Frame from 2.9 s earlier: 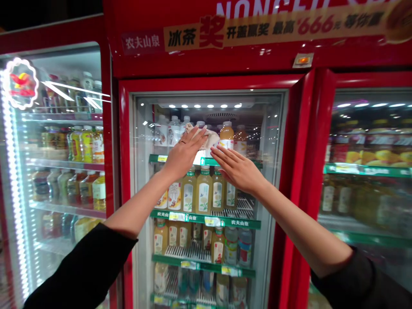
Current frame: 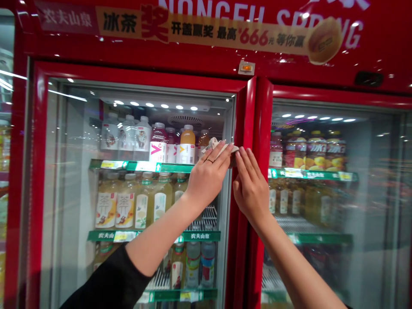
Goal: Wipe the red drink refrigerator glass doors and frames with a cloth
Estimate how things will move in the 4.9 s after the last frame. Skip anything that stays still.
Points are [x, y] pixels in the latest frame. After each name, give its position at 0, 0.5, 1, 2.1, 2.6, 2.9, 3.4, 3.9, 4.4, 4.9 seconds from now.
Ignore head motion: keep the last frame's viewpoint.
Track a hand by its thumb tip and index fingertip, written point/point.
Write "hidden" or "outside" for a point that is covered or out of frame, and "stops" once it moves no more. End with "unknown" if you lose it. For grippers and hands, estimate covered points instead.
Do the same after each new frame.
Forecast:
crumpled white cloth: [220, 150] [218, 152] [216, 159] [207, 169] [198, 166] [185, 146] [181, 145] [155, 139] [136, 143] [121, 140]
left hand: [219, 167]/[234, 152] [212, 168]/[229, 152] [219, 175]/[234, 162] [199, 182]/[217, 168] [188, 180]/[207, 164] [176, 163]/[191, 147] [170, 160]/[187, 142] [148, 154]/[166, 136] [128, 156]/[144, 137] [113, 156]/[130, 138]
right hand: [239, 176]/[240, 151] [238, 176]/[240, 151] [238, 177]/[238, 154] [227, 193]/[229, 170] [213, 191]/[215, 167] [188, 187]/[190, 165] [181, 187]/[179, 166] [163, 183]/[160, 162] [153, 183]/[145, 161] [130, 178]/[118, 154]

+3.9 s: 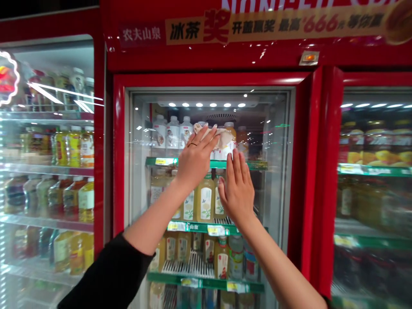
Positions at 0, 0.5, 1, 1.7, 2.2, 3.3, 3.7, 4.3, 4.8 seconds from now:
crumpled white cloth: [213, 136] [196, 140] [183, 138] [168, 145] [152, 142] [113, 140] [115, 144] [125, 153] [126, 141]
left hand: [206, 150]/[224, 133] [189, 153]/[205, 135] [176, 153]/[192, 136] [160, 158]/[176, 142] [145, 155]/[159, 139] [127, 150]/[120, 123] [126, 155]/[81, 132] [132, 177]/[107, 159] [129, 182]/[108, 164]
right hand: [222, 177]/[231, 156] [210, 177]/[213, 156] [193, 172]/[194, 150] [178, 169]/[178, 147] [171, 173]/[161, 153] [140, 163]/[127, 137] [125, 151]/[119, 144] [130, 161]/[122, 146] [142, 151]/[118, 136]

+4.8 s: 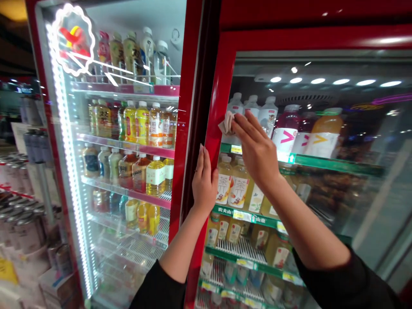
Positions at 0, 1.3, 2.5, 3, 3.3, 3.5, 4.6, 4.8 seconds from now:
crumpled white cloth: [228, 124] [226, 142] [269, 144] [277, 147] [283, 133] [289, 148] [323, 144] [316, 139]
left hand: [213, 170]/[205, 149] [212, 173]/[216, 155] [223, 176]/[241, 160] [229, 176]/[247, 157] [258, 176]/[280, 154] [260, 179]/[282, 160] [268, 181]/[282, 161] [270, 181]/[283, 160]
right hand: [242, 138]/[224, 118] [237, 160]/[225, 139] [283, 163]/[273, 140] [293, 165]/[283, 143] [293, 155]/[289, 130] [301, 169]/[299, 148] [334, 168]/[337, 143] [325, 163]/[327, 136]

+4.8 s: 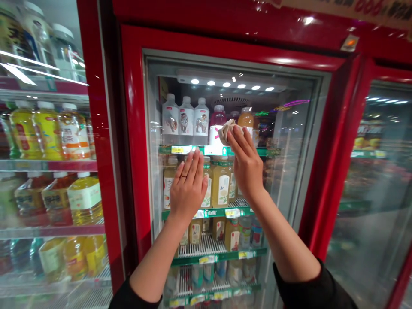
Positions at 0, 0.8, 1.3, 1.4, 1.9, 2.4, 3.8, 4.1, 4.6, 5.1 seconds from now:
crumpled white cloth: [227, 132] [253, 137] [276, 134] [274, 130] [283, 132] [296, 139] [301, 160] [294, 153] [295, 146] [287, 148]
left hand: [204, 175]/[203, 155] [235, 172]/[250, 150] [243, 172]/[261, 152] [242, 172]/[260, 152] [250, 173]/[272, 154] [279, 178]/[305, 158] [276, 179]/[300, 160] [276, 180]/[299, 161] [277, 183]/[306, 165] [249, 182]/[272, 164]
right hand: [239, 152]/[230, 130] [263, 154]/[263, 135] [284, 153]/[289, 133] [281, 150]/[289, 129] [291, 151]/[290, 130] [301, 157]/[309, 135] [307, 166]/[295, 163] [299, 161]/[288, 155] [300, 154]/[290, 149] [292, 155]/[282, 149]

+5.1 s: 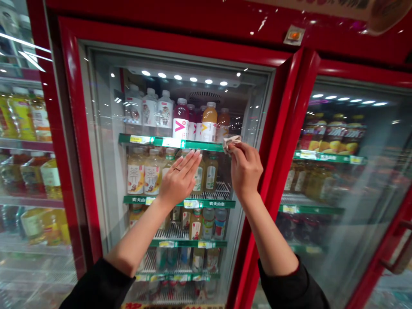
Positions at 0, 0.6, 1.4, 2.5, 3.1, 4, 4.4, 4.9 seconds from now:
crumpled white cloth: [231, 144] [212, 140] [212, 155] [184, 149] [165, 141] [129, 150] [108, 141] [89, 134]
left hand: [191, 174]/[202, 157] [190, 178]/[197, 160] [158, 174]/[164, 157] [154, 177]/[158, 161] [114, 173]/[107, 156] [108, 176]/[100, 158] [92, 170]/[72, 151] [95, 167]/[69, 151]
right hand: [235, 152]/[227, 145] [215, 148]/[207, 142] [216, 160]/[208, 155] [187, 154]/[178, 147] [169, 146]/[161, 140] [133, 158]/[124, 150] [114, 152]/[103, 145] [93, 144]/[81, 136]

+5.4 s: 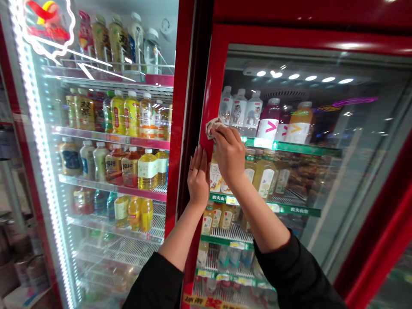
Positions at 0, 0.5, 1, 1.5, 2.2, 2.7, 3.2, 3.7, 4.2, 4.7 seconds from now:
crumpled white cloth: [213, 128] [208, 147] [211, 136] [211, 139] [217, 158] [225, 157] [232, 157] [240, 159] [251, 157] [265, 155]
left hand: [208, 166]/[205, 149] [205, 170]/[202, 152] [207, 171]/[202, 156] [207, 170]/[204, 155] [204, 172]/[203, 157] [209, 174]/[214, 161] [214, 177]/[223, 165] [220, 180]/[232, 173] [229, 185]/[246, 177] [242, 180]/[264, 164]
right hand: [217, 137]/[205, 129] [214, 155]/[203, 147] [214, 145]/[204, 139] [216, 148]/[204, 142] [217, 167]/[206, 161] [223, 168]/[212, 160] [229, 168]/[219, 160] [238, 169]/[228, 161] [249, 167]/[239, 159] [261, 165]/[251, 157]

